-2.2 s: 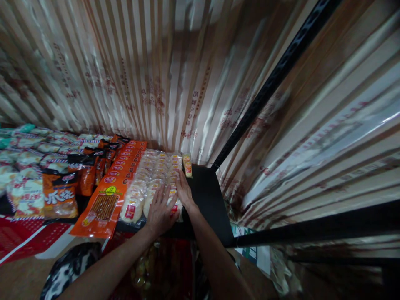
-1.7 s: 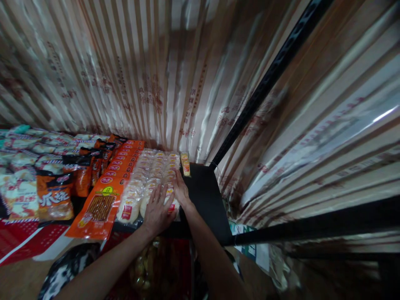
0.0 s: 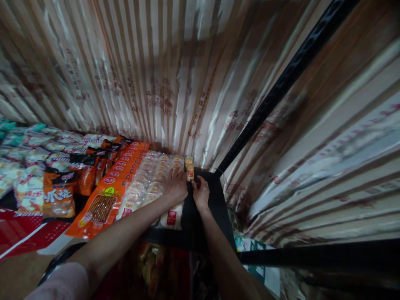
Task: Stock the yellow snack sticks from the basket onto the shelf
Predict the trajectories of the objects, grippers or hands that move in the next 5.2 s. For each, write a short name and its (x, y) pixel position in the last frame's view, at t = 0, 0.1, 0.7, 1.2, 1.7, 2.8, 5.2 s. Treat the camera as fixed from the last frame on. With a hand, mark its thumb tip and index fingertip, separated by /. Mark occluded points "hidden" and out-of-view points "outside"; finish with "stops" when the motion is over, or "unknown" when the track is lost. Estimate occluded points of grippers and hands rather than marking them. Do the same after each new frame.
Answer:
right hand: (194, 181)/(196, 177) (194, 179)/(198, 174) (190, 174)/(194, 169) (197, 167)/(193, 165) (196, 168)/(190, 167) (193, 174)/(189, 172) (154, 275)/(152, 265)

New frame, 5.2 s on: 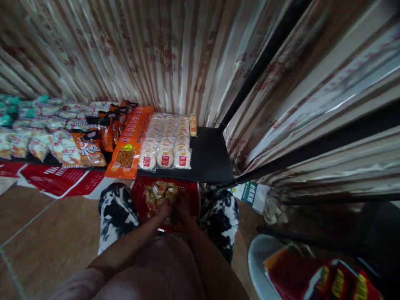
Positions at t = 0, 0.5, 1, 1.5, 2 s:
yellow snack stick packet: hidden (172, 199) (176, 197) (185, 194) (193, 184)
right hand: (175, 200)/(172, 196) (175, 201)/(172, 196) (179, 203)/(174, 196) (187, 198)/(185, 188) (196, 189)/(194, 178)

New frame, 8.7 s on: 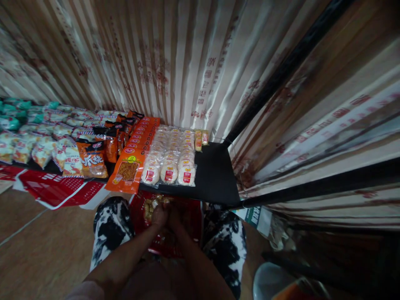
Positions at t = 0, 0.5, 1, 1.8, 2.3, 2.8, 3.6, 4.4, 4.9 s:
yellow snack stick packet: hidden (170, 208) (180, 212) (200, 200) (211, 185) (213, 174) (217, 152) (218, 140) (214, 136)
left hand: (165, 205)/(165, 204) (167, 212)/(167, 209) (176, 216)/(176, 209) (194, 206)/(197, 198) (205, 188)/(208, 182) (208, 177)/(209, 171) (215, 157)/(216, 154) (217, 145)/(220, 144) (213, 144)/(215, 144)

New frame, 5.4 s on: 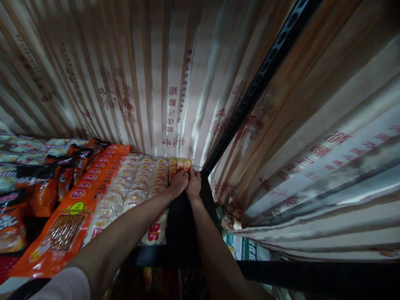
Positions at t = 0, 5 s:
left hand: (186, 174)/(190, 174) (127, 271)/(127, 268)
right hand: (188, 176)/(190, 166) outside/(111, 294)

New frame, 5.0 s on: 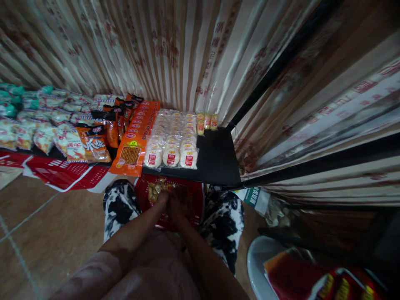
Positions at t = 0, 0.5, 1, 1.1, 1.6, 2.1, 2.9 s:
yellow snack stick packet: hidden hidden (173, 197) (175, 196) (180, 196) (185, 195) (197, 188)
right hand: (167, 202)/(162, 196) (171, 205)/(166, 202) (178, 206)/(173, 204) (179, 206)/(174, 205) (187, 202)/(181, 202) (192, 202)/(187, 197) (201, 198)/(200, 188)

